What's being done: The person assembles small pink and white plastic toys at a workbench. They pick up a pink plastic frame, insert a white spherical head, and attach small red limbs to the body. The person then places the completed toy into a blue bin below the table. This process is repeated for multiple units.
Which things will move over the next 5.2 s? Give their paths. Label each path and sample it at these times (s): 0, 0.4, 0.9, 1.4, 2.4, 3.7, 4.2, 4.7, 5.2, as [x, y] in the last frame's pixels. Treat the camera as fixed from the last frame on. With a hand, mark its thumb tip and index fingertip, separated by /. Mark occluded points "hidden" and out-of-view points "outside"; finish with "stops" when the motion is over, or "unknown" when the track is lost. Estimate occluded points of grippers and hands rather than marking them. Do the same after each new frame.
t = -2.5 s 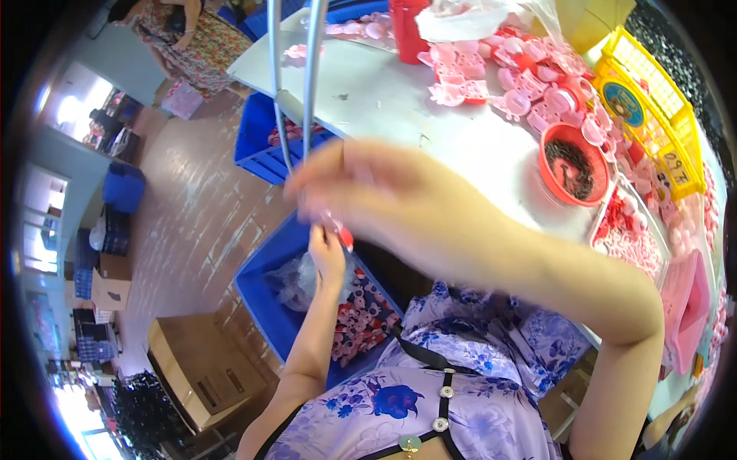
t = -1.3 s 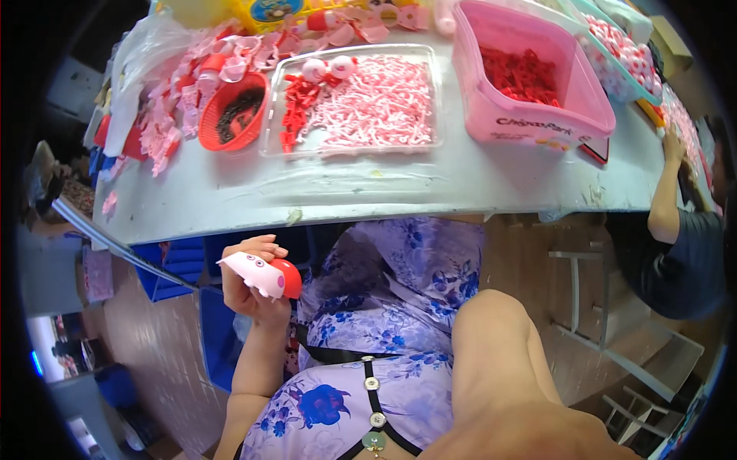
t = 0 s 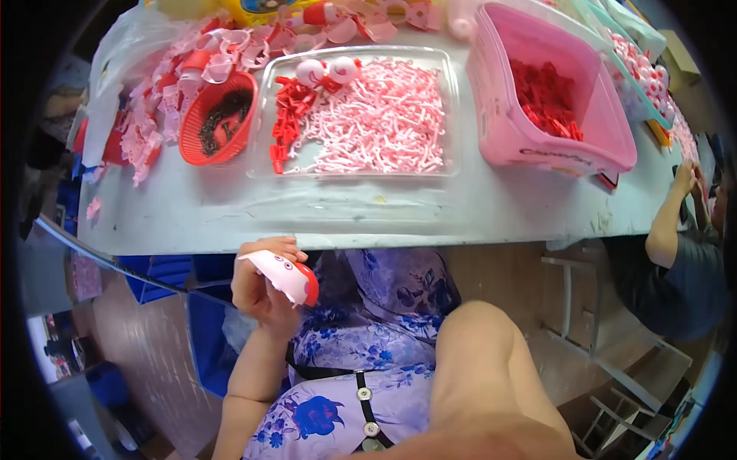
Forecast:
pink and red pig-shaped toy shell: [286, 277] [279, 276] [293, 246] [346, 228] [347, 197] [383, 194] [377, 203] [375, 218] [378, 217]
small red plastic insert: hidden hidden hidden hidden hidden [313, 130] [376, 214] [377, 231] [382, 229]
left hand: [277, 270]/[287, 261] [269, 273]/[278, 255] [271, 237]/[279, 228] [323, 223]/[323, 212] [320, 214]/[317, 193] [308, 123]/[309, 107] [354, 219]/[362, 203] [358, 239]/[367, 229] [361, 228]/[370, 211]

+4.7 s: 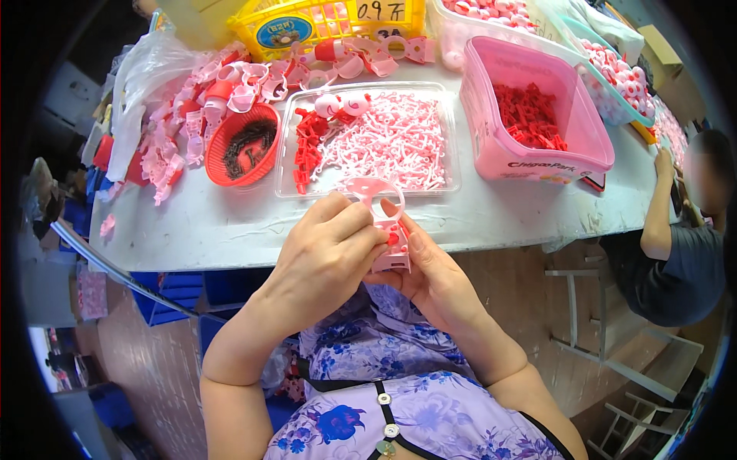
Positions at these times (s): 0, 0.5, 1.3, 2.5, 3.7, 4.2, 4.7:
pink and red pig-shaped toy shell: [388, 230] [391, 229] [414, 223] [375, 234] [369, 240] [373, 235] [348, 241]
small red plastic insert: [391, 239] [396, 236] [414, 235] [378, 245] [372, 251] [376, 246] [352, 251]
white ball head with red stem: [356, 103] [356, 103] [362, 102] [229, 283] [228, 283] [235, 280] [238, 275]
left hand: [375, 247]/[383, 237] [378, 237]/[386, 220] [355, 102]/[356, 87] [241, 290]/[224, 271] [234, 289]/[222, 272] [244, 285]/[226, 271] [237, 280]/[234, 269]
right hand: [419, 231]/[384, 208] [426, 221]/[382, 205] [450, 224]/[399, 217] [412, 229]/[367, 218] [406, 232]/[358, 221] [405, 229]/[364, 217] [380, 231]/[338, 225]

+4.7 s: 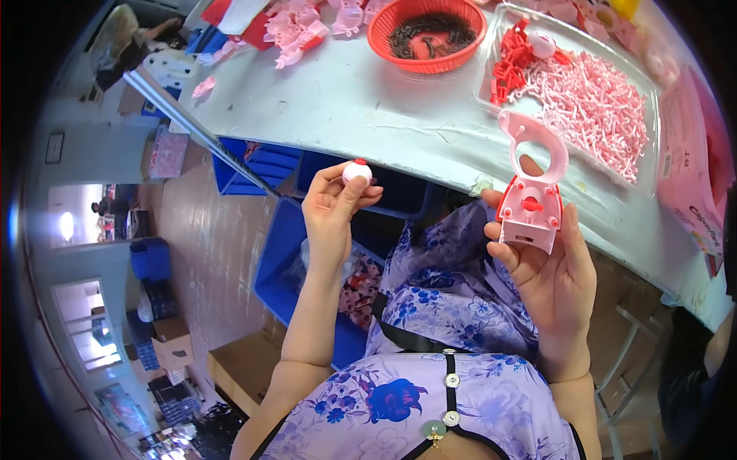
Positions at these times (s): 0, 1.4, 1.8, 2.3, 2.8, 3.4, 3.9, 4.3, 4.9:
pink and red pig-shaped toy shell: [532, 192] [553, 208] [551, 208] [535, 203] [529, 213] [501, 206] [510, 222] [492, 213] [480, 217]
small red plastic insert: [531, 205] [550, 221] [549, 220] [535, 215] [528, 226] [501, 218] [510, 234] [493, 225] [481, 232]
white ball head with red stem: [357, 174] [367, 187] [355, 168] [357, 187] [357, 184] [360, 184] [356, 173] [357, 181] [364, 181]
left hand: [356, 179]/[354, 166] [366, 192]/[356, 161] [358, 177]/[339, 149] [368, 194]/[351, 172] [362, 188]/[352, 168] [361, 186]/[355, 173] [363, 179]/[351, 157] [355, 181]/[351, 168] [370, 188]/[352, 164]
right hand: [577, 201]/[521, 167] [594, 219]/[546, 182] [594, 220]/[544, 182] [577, 210]/[527, 177] [571, 223]/[518, 188] [543, 211]/[489, 184] [550, 233]/[501, 198] [534, 216]/[482, 191] [524, 225]/[469, 197]

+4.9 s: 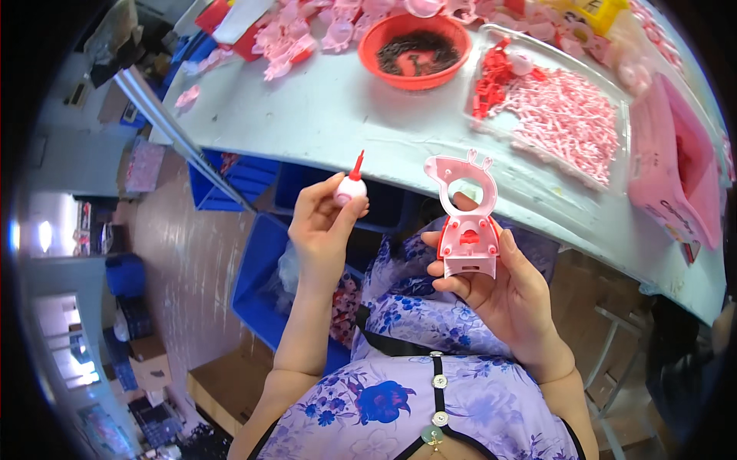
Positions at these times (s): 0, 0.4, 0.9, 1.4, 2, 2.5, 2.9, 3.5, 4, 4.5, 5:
pink and red pig-shaped toy shell: [468, 223] [500, 229] [499, 218] [491, 219] [490, 223] [491, 215] [496, 217] [490, 219] [532, 236] [519, 217] [528, 222]
small red plastic insert: [469, 237] [498, 240] [499, 229] [491, 229] [489, 234] [493, 227] [498, 228] [494, 231] [530, 247] [519, 228] [528, 233]
white ball head with red stem: [351, 191] [366, 184] [356, 197] [354, 199] [353, 196] [345, 202] [347, 194] [345, 196] [398, 164] [443, 126] [471, 122]
left hand: [357, 198]/[340, 174] [384, 202]/[353, 164] [369, 212]/[349, 182] [358, 201]/[348, 187] [346, 191]/[350, 183] [339, 198]/[342, 192] [340, 190]/[344, 185] [339, 192]/[343, 186] [402, 181]/[388, 141] [449, 145]/[431, 98] [480, 148]/[460, 95]
right hand: [510, 228]/[456, 205] [534, 238]/[491, 208] [535, 223]/[490, 198] [528, 222]/[480, 198] [531, 222]/[477, 202] [529, 222]/[482, 194] [533, 224]/[488, 195] [529, 222]/[477, 204] [560, 246]/[524, 218] [550, 227]/[512, 198] [560, 232]/[520, 200]

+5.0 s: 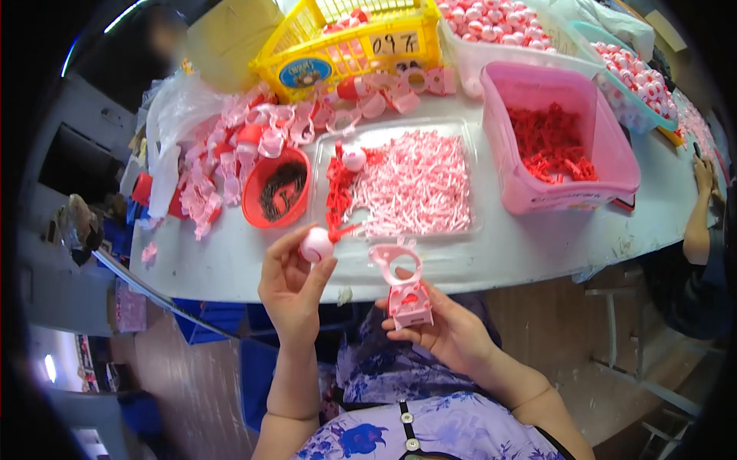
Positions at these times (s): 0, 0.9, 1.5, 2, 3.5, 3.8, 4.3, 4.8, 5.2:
pink and red pig-shaped toy shell: [407, 291] [406, 291] [410, 289] [396, 294] [388, 290] [388, 289] [381, 290] [381, 302] [377, 301]
small red plastic insert: [410, 299] [409, 299] [412, 297] hidden [392, 298] [392, 298] [384, 296] [380, 306] [378, 307]
white ball head with red stem: [317, 245] [320, 251] [319, 250] [315, 225] [309, 248] [301, 246] [320, 292] [347, 281] [346, 279]
left hand: [331, 260]/[301, 229] [338, 268]/[311, 241] [335, 265]/[310, 236] [311, 228]/[314, 207] [304, 254]/[306, 232] [291, 251]/[299, 228] [335, 312]/[304, 261] [359, 306]/[331, 261] [359, 298]/[332, 260]
right hand: [434, 287]/[398, 274] [434, 288]/[398, 277] [438, 284]/[402, 277] [407, 280]/[381, 265] [412, 287]/[379, 287] [413, 285]/[379, 286] [412, 285]/[375, 270] [408, 292]/[368, 281] [404, 294]/[366, 284]

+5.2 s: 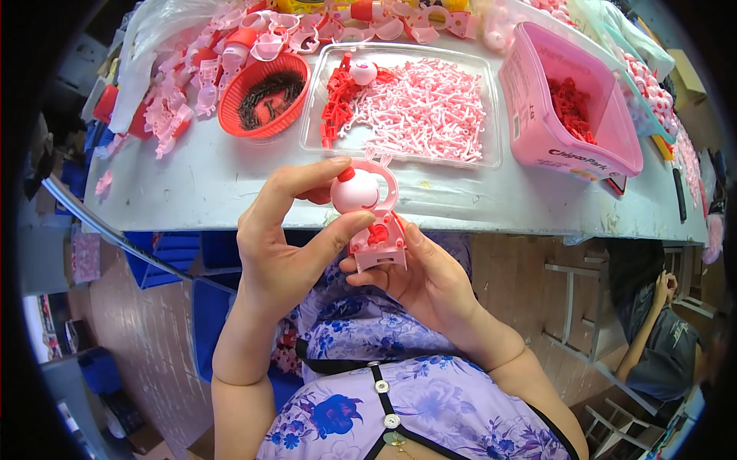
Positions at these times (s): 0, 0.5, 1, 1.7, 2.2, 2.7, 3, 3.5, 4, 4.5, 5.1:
pink and red pig-shaped toy shell: [378, 228] [380, 234] [385, 221] [384, 219] [399, 216] [422, 210] [424, 207] [425, 209] [447, 200] [458, 196] [450, 190]
small red plastic insert: [378, 235] [377, 242] [388, 228] hidden hidden hidden hidden hidden [448, 200] [460, 198] [452, 192]
white ball head with red stem: [355, 192] [364, 199] [383, 188] [377, 186] [393, 182] [423, 176] [424, 173] [426, 175] [450, 166] [463, 164] [456, 158]
left hand: [365, 219]/[342, 165] [369, 223]/[355, 173] [355, 216]/[352, 185] [367, 238]/[373, 221] [387, 235]/[389, 219] [407, 227]/[413, 208] [410, 222]/[413, 206] [411, 224]/[417, 205] [360, 136]/[366, 122] [394, 136]/[388, 127] [402, 105]/[406, 105]
right hand: [414, 221]/[363, 208] [411, 222]/[360, 209] [431, 223]/[381, 204] [420, 220]/[379, 206] [432, 218]/[395, 208] [454, 213]/[420, 200] [455, 214]/[423, 197] [456, 215]/[424, 195] [478, 208]/[439, 189] [492, 206]/[454, 185] [485, 199]/[447, 180]

